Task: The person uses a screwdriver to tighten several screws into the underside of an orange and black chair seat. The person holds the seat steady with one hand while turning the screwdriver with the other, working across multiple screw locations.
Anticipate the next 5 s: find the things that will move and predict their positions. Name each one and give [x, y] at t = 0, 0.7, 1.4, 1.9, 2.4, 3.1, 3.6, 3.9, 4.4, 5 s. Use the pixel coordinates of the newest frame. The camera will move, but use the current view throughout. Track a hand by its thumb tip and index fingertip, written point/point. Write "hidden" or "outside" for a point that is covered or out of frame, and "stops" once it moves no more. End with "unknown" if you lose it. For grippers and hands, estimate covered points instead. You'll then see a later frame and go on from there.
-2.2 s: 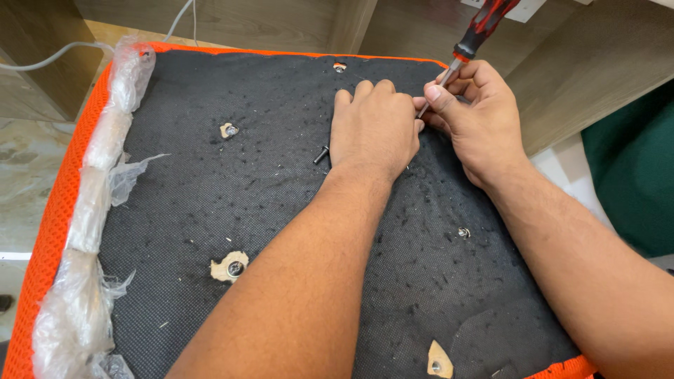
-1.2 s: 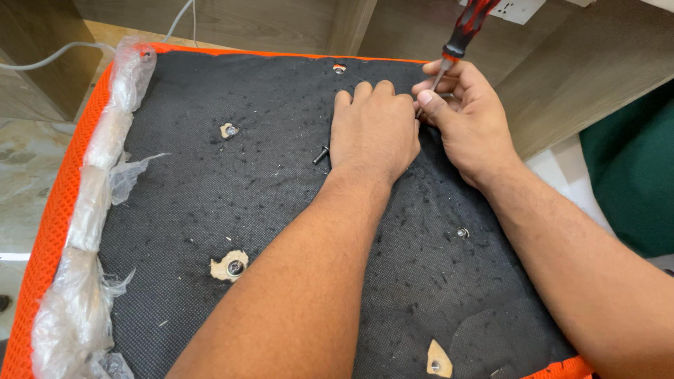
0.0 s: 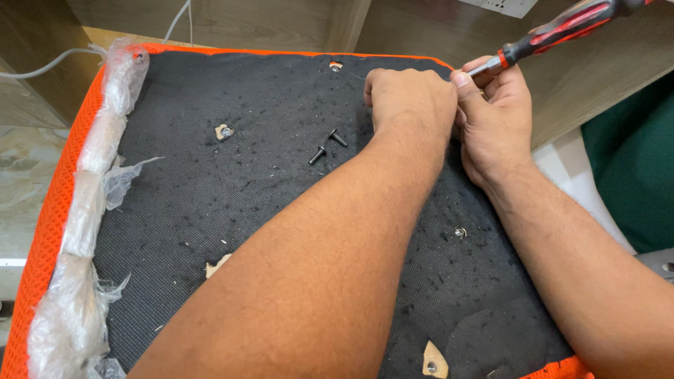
red and black screwdriver: [514, 53] [515, 56] [519, 54] [512, 57] [492, 61] [363, 44] [268, 43] [268, 48] [248, 36] [232, 22]
left hand: [421, 143]/[419, 123] [431, 127]/[418, 114] [337, 133]/[326, 126] [315, 145]/[310, 139] [300, 142]/[290, 124] [217, 153]/[206, 131] [233, 153]/[218, 134] [237, 138]/[217, 131] [232, 133]/[214, 125] [236, 132]/[218, 131]
right hand: [458, 73]/[467, 69] [460, 77]/[467, 70] [462, 74]/[472, 67] [457, 74]/[467, 64] [438, 87]/[446, 73] [322, 87]/[328, 71] [241, 88]/[244, 75] [243, 92]/[248, 80] [233, 88]/[236, 78] [210, 30]/outside

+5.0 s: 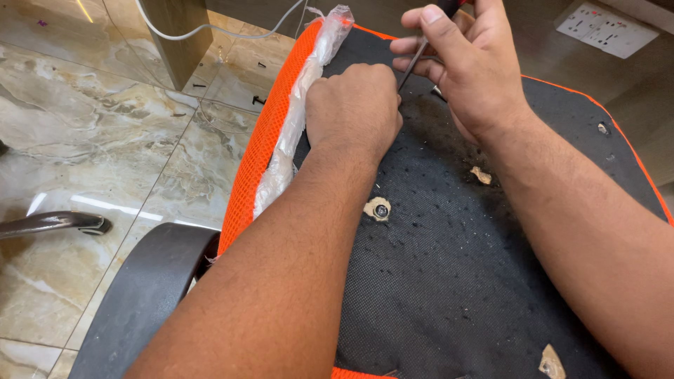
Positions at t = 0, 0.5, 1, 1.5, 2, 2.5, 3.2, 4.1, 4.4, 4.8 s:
red and black screwdriver: [447, 7] [448, 9] [425, 19] [431, 14] [429, 29] [427, 29] [426, 33] [444, 24] [465, 17] [463, 22]
left hand: [396, 106]/[377, 103] [395, 108]/[378, 103] [384, 108]/[379, 101] [390, 109]/[378, 103] [398, 105]/[379, 108] [396, 107]/[375, 106] [406, 89]/[387, 86] [390, 115]/[377, 110] [388, 103]/[389, 91] [384, 110]/[385, 95]
right hand: [431, 11]/outside [446, 21]/[441, 16] [446, 14]/[417, 5] [441, 18]/[420, 16] [420, 49]/[417, 41] [402, 63]/[405, 62] [412, 65]/[397, 58] [425, 57]/[411, 52] [440, 53]/[427, 45] [438, 56]/[427, 46]

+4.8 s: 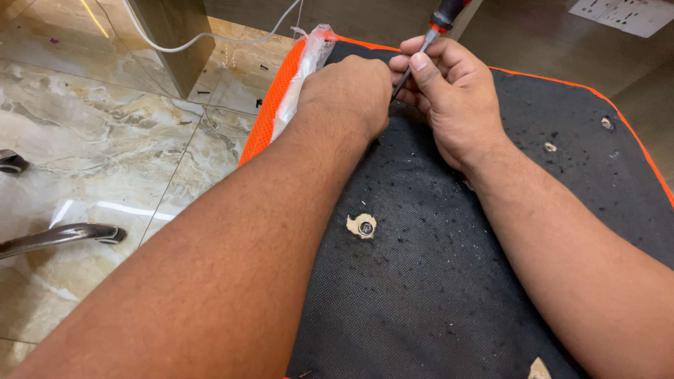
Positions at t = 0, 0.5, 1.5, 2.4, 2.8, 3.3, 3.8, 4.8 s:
red and black screwdriver: [441, 20] [432, 25] [403, 34] [412, 35] [407, 38] stops
left hand: [369, 113]/[370, 97] [384, 106]/[381, 98] [389, 111]/[371, 111] [383, 111]/[365, 108] [385, 105]/[375, 99] [391, 100]/[378, 94] [398, 84]/[388, 75] [402, 87]/[385, 88]
right hand: [417, 56]/[407, 46] [412, 58]/[401, 52] [392, 72]/[387, 64] [399, 63]/[395, 61] [393, 67]/[395, 62] [398, 65]/[392, 54] [398, 64]/[391, 57] [429, 33]/[422, 33]

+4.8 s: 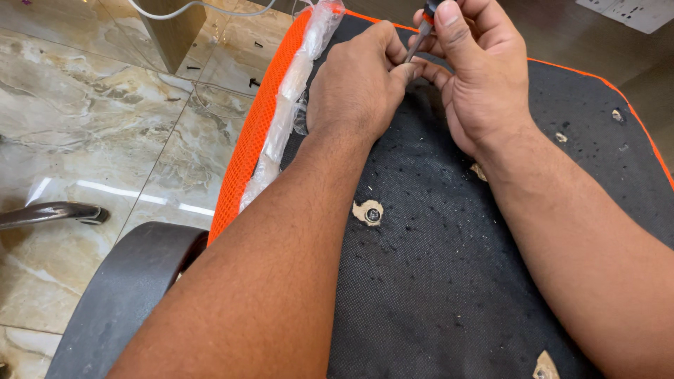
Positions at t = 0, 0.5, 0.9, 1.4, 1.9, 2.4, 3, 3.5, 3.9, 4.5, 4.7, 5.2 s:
red and black screwdriver: [433, 9] [429, 10] [429, 7] outside outside [537, 12] [519, 24] [397, 117] stops
black screw: hidden hidden hidden hidden hidden hidden hidden hidden hidden [586, 84] [576, 92] [571, 97]
left hand: [415, 68]/[396, 69] [412, 69]/[397, 63] [411, 72]/[389, 67] [390, 96]/[382, 86] [388, 98]/[376, 89] [367, 134]/[353, 107] [381, 82]/[383, 75] [506, 51]/[497, 46] [504, 89]/[476, 69] [524, 138]/[502, 115] [537, 141]/[523, 120] [543, 133]/[522, 118]
right hand: [450, 8]/[441, 8] [450, 17]/[428, 1] [423, 33]/[426, 0] [469, 15]/outside [500, 15]/outside [528, 25]/[528, 5] [515, 44]/[500, 34] [459, 115]/[452, 103] [476, 114]/[478, 90] [573, 92]/[583, 76] [564, 102]/[574, 91] [556, 106]/[573, 96]

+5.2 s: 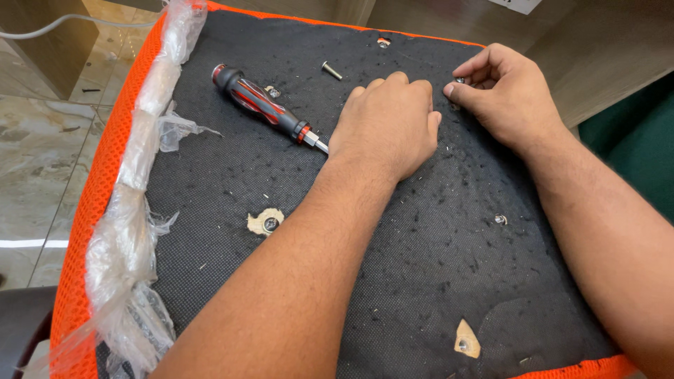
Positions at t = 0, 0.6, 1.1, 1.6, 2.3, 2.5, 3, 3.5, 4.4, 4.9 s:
black screw: [459, 81] [457, 87] [464, 79] [472, 77] [482, 74] [474, 79] hidden hidden hidden hidden
left hand: [436, 117]/[418, 106] [435, 114]/[418, 104] [430, 116]/[419, 96] [470, 112]/[467, 81] [460, 115]/[451, 106] [457, 118]/[451, 111] [458, 110]/[450, 93] [450, 105]/[442, 87] [443, 106]/[436, 90] [446, 107]/[436, 89]
right hand: [448, 91]/[461, 80] [445, 99]/[451, 87] [451, 88]/[457, 76] [481, 56]/[492, 46] [483, 79]/[484, 61] [482, 78]/[483, 64] [478, 85]/[476, 80] [470, 91]/[462, 80] [461, 84]/[459, 77] [458, 94]/[459, 84]

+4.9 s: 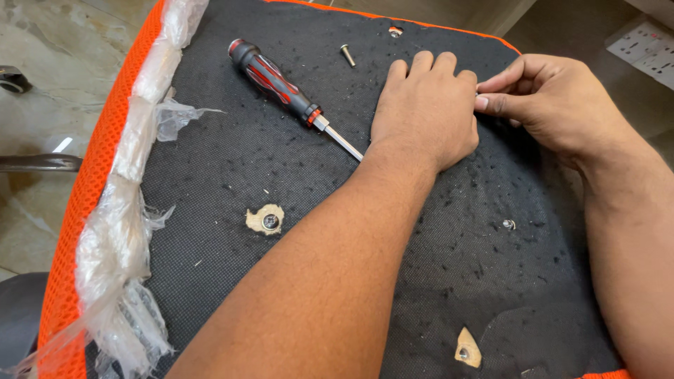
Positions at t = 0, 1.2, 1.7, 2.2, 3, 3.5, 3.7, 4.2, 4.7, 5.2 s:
red and black screwdriver: [309, 113] [309, 113] [309, 113] [309, 113] [350, 155] [455, 51] [504, 54] [512, 49] [512, 44] [489, 58]
left hand: [465, 115]/[457, 94] [469, 114]/[461, 93] [472, 110]/[462, 88] [483, 106]/[472, 81] [328, 87]/[320, 36] [388, 60]/[375, 55] [450, 125]/[444, 96] [467, 127]/[450, 117] stops
right hand: [482, 101]/[484, 91] [482, 94]/[490, 85] [478, 99]/[488, 92] [492, 104]/[497, 97] [344, 170]/[353, 140] [474, 40]/[441, 57] [521, 27]/[505, 39] [503, 42]/[508, 41] [495, 48]/[502, 40] [466, 67]/[480, 60]

